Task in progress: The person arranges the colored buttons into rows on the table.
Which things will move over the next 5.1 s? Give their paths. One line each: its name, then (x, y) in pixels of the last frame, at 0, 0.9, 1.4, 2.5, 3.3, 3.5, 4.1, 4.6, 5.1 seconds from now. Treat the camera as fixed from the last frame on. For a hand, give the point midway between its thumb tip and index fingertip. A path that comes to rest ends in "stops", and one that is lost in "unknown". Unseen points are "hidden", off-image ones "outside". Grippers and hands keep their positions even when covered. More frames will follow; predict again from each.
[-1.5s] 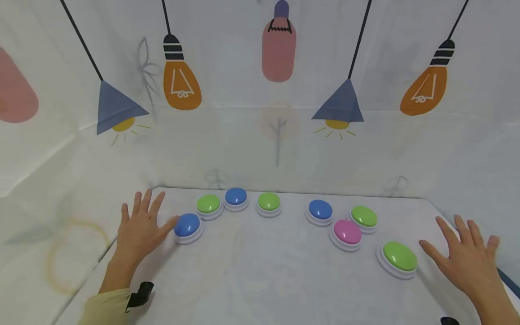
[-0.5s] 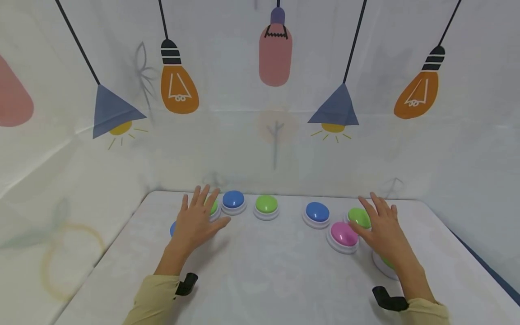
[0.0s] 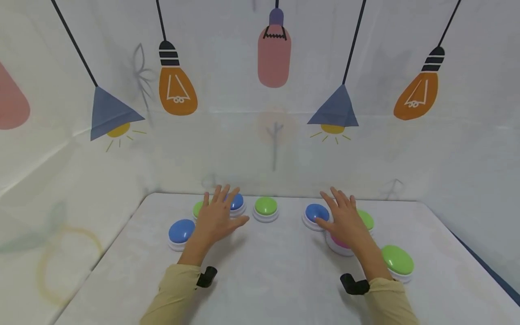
green button with white base: (266, 209) (266, 209) (267, 207) (265, 209) (251, 215) (244, 217) (230, 234) (225, 241) (225, 242)
left hand: (242, 204) (262, 205) (265, 209) (264, 212) (250, 219) (244, 222) (229, 240) (224, 247) (224, 248)
right hand: (322, 209) (279, 210) (274, 212) (273, 212) (258, 217) (252, 220) (237, 236) (233, 243) (233, 244)

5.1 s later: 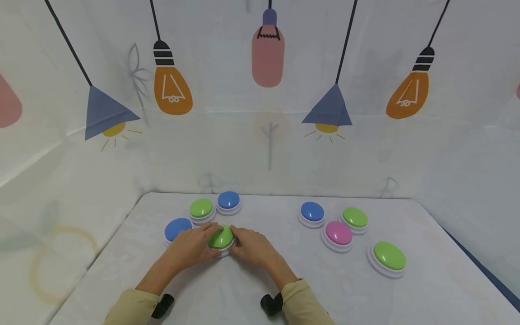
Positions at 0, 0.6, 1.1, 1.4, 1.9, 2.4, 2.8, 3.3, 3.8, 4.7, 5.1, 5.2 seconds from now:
blue button with white base: (179, 232) (179, 232) (179, 232) (179, 232) (179, 232) (178, 232) (177, 232) (177, 231) (176, 231) (184, 219) (194, 215) (199, 214)
left hand: (220, 246) (215, 241) (200, 226) (188, 224) (175, 228) (169, 237) (170, 239) (170, 238) (170, 234) (178, 225) (189, 222) (194, 222)
right hand: (229, 242) (224, 239) (212, 231) (208, 231) (192, 231) (183, 231) (180, 233) (182, 232) (179, 231) (186, 218) (195, 213) (200, 213)

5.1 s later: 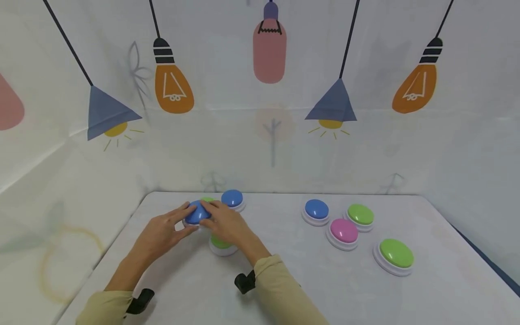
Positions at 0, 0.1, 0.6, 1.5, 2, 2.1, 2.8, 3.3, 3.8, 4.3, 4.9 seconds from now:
blue button with white base: (197, 215) (203, 214) (223, 214) (252, 228) (258, 239) stops
left hand: (193, 221) (198, 221) (220, 222) (250, 240) (257, 251) (258, 253) (258, 255) (254, 249) (225, 217) (201, 209) (200, 215)
right hand: (199, 213) (204, 212) (225, 212) (255, 225) (262, 237) (262, 240) (260, 242) (257, 234) (239, 217) (222, 209) (210, 212)

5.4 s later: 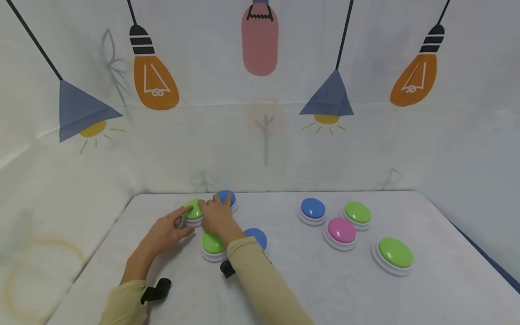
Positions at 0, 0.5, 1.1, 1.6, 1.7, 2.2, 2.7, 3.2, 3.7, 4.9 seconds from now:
green button with white base: (194, 212) (194, 212) (193, 210) (190, 209) (189, 208) (195, 203) (213, 197) (241, 196) (270, 206) (291, 244)
left hand: (190, 221) (190, 220) (188, 218) (184, 217) (183, 216) (188, 211) (204, 204) (233, 206) (264, 217) (286, 256)
right hand: (198, 214) (197, 212) (193, 210) (188, 209) (187, 208) (192, 202) (209, 195) (239, 195) (269, 206) (291, 246)

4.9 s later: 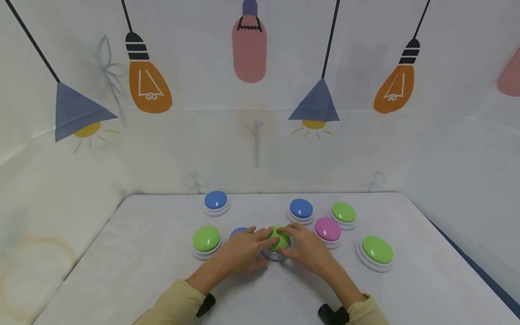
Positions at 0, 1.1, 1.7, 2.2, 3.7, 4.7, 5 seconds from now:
pink button with white base: (327, 231) (327, 231) (327, 231) (327, 231) (328, 231) (321, 233) (320, 239)
left hand: (274, 255) (277, 257) (297, 241) (315, 233) (323, 237) (315, 242) (316, 249)
right hand: (279, 245) (283, 245) (319, 226) (334, 227) (333, 233) (325, 236) (323, 242)

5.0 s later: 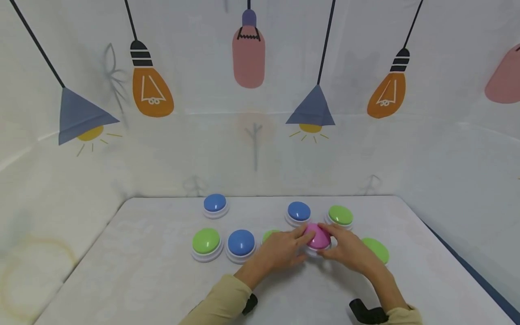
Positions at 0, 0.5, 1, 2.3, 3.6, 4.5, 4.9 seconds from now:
pink button with white base: (317, 238) (313, 245) stops
left hand: (313, 248) (314, 256) (314, 261) (307, 222) (297, 217) stops
right hand: (320, 242) (317, 246) (316, 250) (314, 221) (301, 212) stops

